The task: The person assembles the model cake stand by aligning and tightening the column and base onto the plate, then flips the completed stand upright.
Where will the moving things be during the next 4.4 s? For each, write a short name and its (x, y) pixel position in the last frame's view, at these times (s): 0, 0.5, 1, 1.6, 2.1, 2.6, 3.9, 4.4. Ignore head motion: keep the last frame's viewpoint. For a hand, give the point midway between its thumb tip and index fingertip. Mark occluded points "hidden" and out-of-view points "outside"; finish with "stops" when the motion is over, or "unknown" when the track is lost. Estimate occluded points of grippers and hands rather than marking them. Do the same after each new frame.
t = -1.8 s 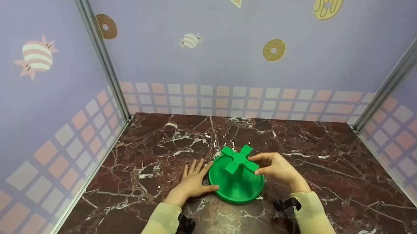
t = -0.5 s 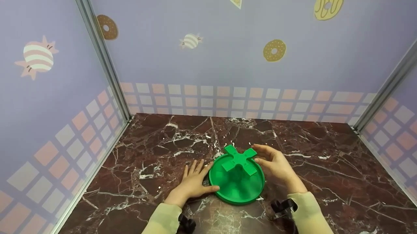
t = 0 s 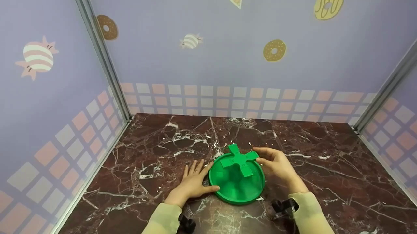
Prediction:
right hand: (251, 151) (253, 157) (252, 163) (249, 168) (255, 160) (250, 148) (253, 160) (251, 166)

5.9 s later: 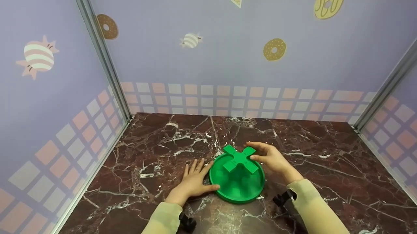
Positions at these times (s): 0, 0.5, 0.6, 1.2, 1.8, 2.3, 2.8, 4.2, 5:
right hand: (245, 147) (244, 149) (245, 149) (246, 149) (246, 149) (246, 149) (252, 148) (257, 178) (256, 178)

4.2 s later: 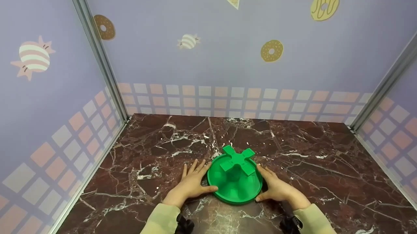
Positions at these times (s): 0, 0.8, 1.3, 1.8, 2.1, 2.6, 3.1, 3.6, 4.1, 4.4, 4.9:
green round plate: (235, 181) (235, 180) (236, 178) (236, 168) (236, 163) (236, 159) (232, 155) (233, 154) (236, 154) (236, 154) (237, 157)
green cross-shaped base with column: (238, 159) (238, 160) (238, 155) (236, 142) (236, 136) (236, 134) (229, 132) hidden hidden hidden (229, 184)
left hand: (212, 172) (212, 175) (212, 173) (211, 164) (210, 157) (210, 155) (205, 152) (205, 151) (207, 151) stops
right hand: (254, 179) (253, 178) (253, 176) (256, 165) (256, 160) (259, 156) (255, 158) (257, 154) (261, 155) stops

